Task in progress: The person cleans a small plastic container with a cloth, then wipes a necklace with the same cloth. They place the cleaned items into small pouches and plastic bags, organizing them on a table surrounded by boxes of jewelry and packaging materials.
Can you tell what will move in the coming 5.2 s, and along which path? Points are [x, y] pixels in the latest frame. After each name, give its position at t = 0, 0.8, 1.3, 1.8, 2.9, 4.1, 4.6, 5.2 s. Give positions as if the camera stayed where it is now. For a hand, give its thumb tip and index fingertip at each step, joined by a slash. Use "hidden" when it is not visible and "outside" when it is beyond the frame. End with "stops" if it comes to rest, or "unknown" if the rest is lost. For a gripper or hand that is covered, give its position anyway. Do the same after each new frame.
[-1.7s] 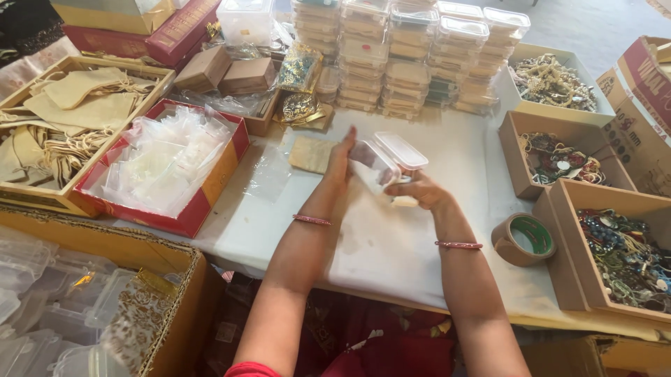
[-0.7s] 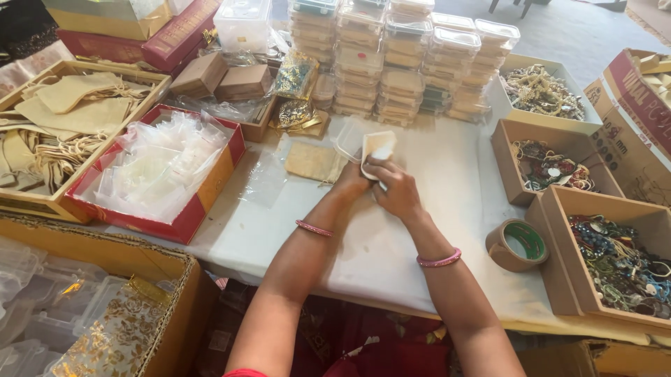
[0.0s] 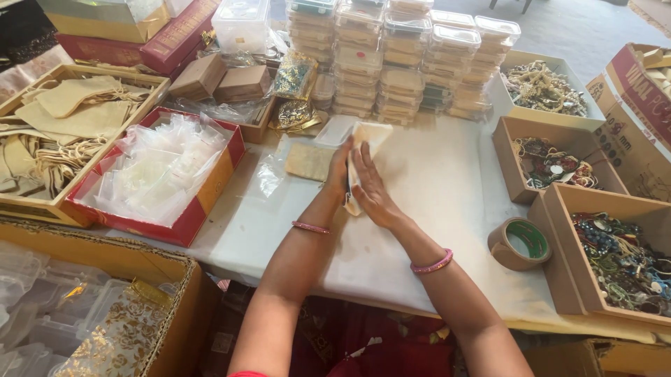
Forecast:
small clear plastic container with hinged lid: [342, 139] [342, 138] [386, 151] [376, 144] [383, 148] [404, 150] [375, 147] [388, 156]
white cleaning cloth: [369, 143] [381, 143] [424, 127] [407, 128] [426, 123] [384, 130] [406, 125] [432, 130]
left hand: [348, 139]/[362, 135] [347, 137]/[366, 133] [381, 154]/[391, 153] [362, 143]/[382, 130] [371, 147]/[390, 139] [364, 144]/[386, 140] [367, 146]/[382, 146] [377, 153]/[399, 150]
right hand: [356, 183]/[360, 148] [363, 174]/[380, 143] [397, 162]/[409, 132] [381, 166]/[391, 134] [394, 156]/[409, 131] [361, 178]/[372, 147] [374, 167]/[388, 134] [391, 161]/[415, 130]

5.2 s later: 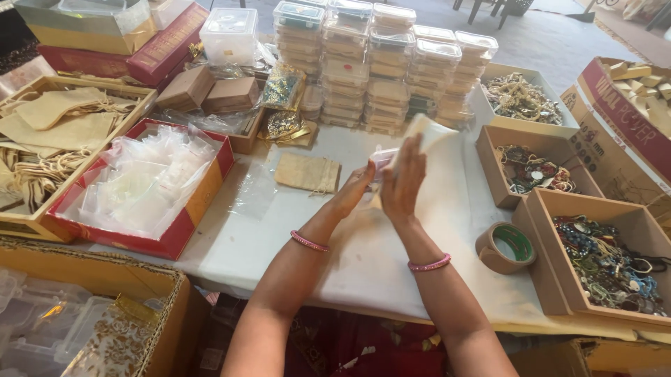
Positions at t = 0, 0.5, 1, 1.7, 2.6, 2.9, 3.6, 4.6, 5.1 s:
small clear plastic container with hinged lid: [382, 163] [389, 155] [406, 160] [378, 143] [395, 152] [374, 145] [366, 145] [384, 166] [349, 141]
white cleaning cloth: [424, 137] [371, 156] [384, 139] [376, 160] [387, 143] [365, 169] [363, 179] [370, 217] [366, 214]
left hand: [371, 160]/[392, 157] [351, 148]/[357, 137] [360, 152]/[375, 148] [339, 143]/[354, 128] [359, 149]/[376, 139] [333, 142]/[352, 129] [328, 139]/[343, 128] [383, 186]/[372, 142] [356, 152]/[354, 143]
right hand: [385, 167]/[407, 137] [372, 176]/[376, 164] [361, 183]/[365, 151] [364, 184]/[361, 165] [375, 173]/[376, 149] [362, 188]/[358, 172] [361, 193]/[357, 184] [355, 196]/[362, 165] [352, 199]/[350, 186]

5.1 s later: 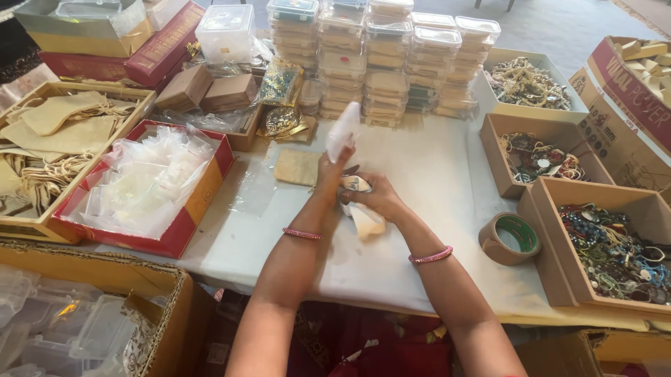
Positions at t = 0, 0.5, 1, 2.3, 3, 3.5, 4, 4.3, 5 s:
small clear plastic container with hinged lid: [344, 136] [346, 141] [313, 139] [346, 138] [347, 143] stops
white cleaning cloth: [362, 209] [360, 189] [345, 202] [351, 197] [351, 205] [349, 196] [359, 211] [358, 214] [356, 216]
left hand: [351, 147]/[349, 138] [338, 142]/[353, 134] [299, 141]/[308, 133] [341, 141]/[359, 137] [332, 141]/[350, 137] [329, 143]/[346, 138] [344, 146]/[358, 143] [345, 147]/[358, 144] [337, 143]/[354, 139]
right hand: [347, 195]/[345, 182] [364, 167]/[380, 141] [340, 195]/[337, 168] [335, 192]/[357, 151] [343, 187]/[350, 156] [339, 191]/[336, 176] [352, 179]/[359, 162] [348, 186]/[347, 179] [349, 189]/[341, 175]

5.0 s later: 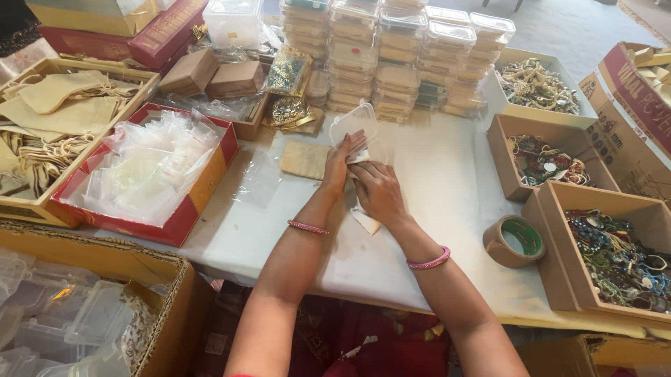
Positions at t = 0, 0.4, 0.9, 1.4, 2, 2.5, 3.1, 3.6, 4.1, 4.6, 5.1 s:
small clear plastic container with hinged lid: [356, 136] [362, 137] [364, 132] [360, 135] [361, 134] [357, 130] [362, 141] [346, 133] [375, 142] [357, 134] [395, 168]
white cleaning cloth: [364, 209] [364, 208] [365, 205] [362, 211] [367, 209] [365, 201] [386, 180] [361, 181] [365, 195] [440, 135] [442, 170]
left hand: [346, 134]/[363, 132] [349, 138]/[367, 136] [346, 135]/[364, 132] [348, 137]/[365, 134] [350, 137]/[366, 134] [340, 134]/[360, 128] [351, 132]/[346, 127] [341, 130]/[317, 123] [361, 141]/[353, 121] [343, 129]/[316, 118] [342, 152]/[332, 144]
right hand: [357, 181]/[351, 167] [360, 174]/[368, 154] [359, 177]/[354, 170] [360, 188]/[352, 180] [365, 180]/[357, 168] [361, 184]/[357, 168] [383, 161]/[389, 146] [359, 180]/[363, 153] [381, 163]/[364, 157] [408, 151]/[424, 137] [357, 186]/[360, 160]

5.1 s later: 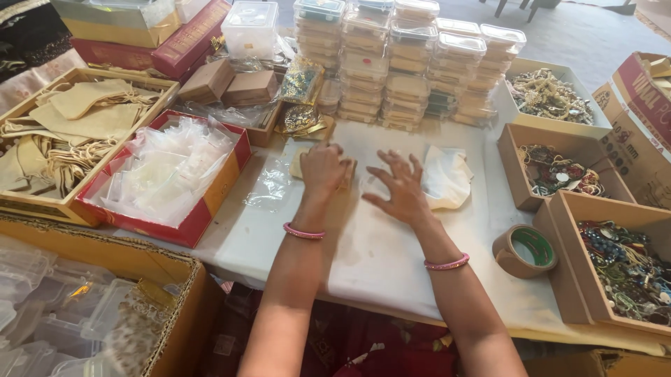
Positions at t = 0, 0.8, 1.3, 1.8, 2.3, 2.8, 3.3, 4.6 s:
beige drawstring pouch: [320, 168] [363, 171] [363, 178] [359, 182] [359, 182] [358, 178] [356, 183] [353, 182]
left hand: [351, 161]/[341, 153] [349, 154]/[354, 160] [364, 199]/[365, 160] [333, 206]/[336, 179] [325, 192]/[326, 188] [333, 177]/[330, 173] [347, 202]/[346, 192] [342, 224]/[346, 198]
right hand: [364, 195]/[369, 170] [370, 184]/[387, 150] [383, 190]/[373, 170] [372, 206]/[370, 195] [364, 202]/[361, 199] [366, 207]/[356, 203] [360, 210]/[355, 205] [360, 211]/[352, 203]

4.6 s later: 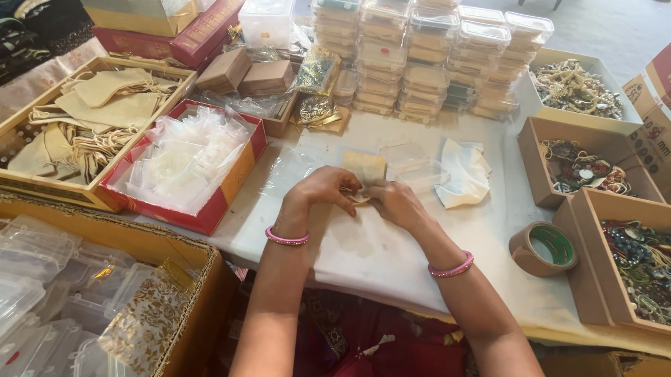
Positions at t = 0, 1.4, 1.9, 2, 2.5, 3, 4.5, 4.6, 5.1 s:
small clear plastic container with hinged lid: [412, 168] [412, 168] [412, 168] [412, 168] [412, 168] [414, 162] [399, 167] stops
beige drawstring pouch: [364, 173] [353, 201] [357, 205] [357, 205] [363, 183] [408, 157] [393, 167] [393, 167] [389, 178]
left hand: [352, 214]/[356, 189] [343, 189]/[343, 177] [347, 189]/[343, 183] [360, 198]/[345, 188] [365, 172]/[354, 165] [408, 155]/[398, 151] [389, 161]/[388, 140] [391, 163]/[386, 136] [382, 179]/[381, 175]
right hand: [371, 202]/[362, 194] [368, 191]/[356, 178] [374, 188]/[369, 186] [375, 188]/[371, 187] [381, 179]/[379, 176] [414, 168]/[418, 141] [405, 167]/[404, 153] [404, 169]/[403, 156] [401, 186]/[398, 179]

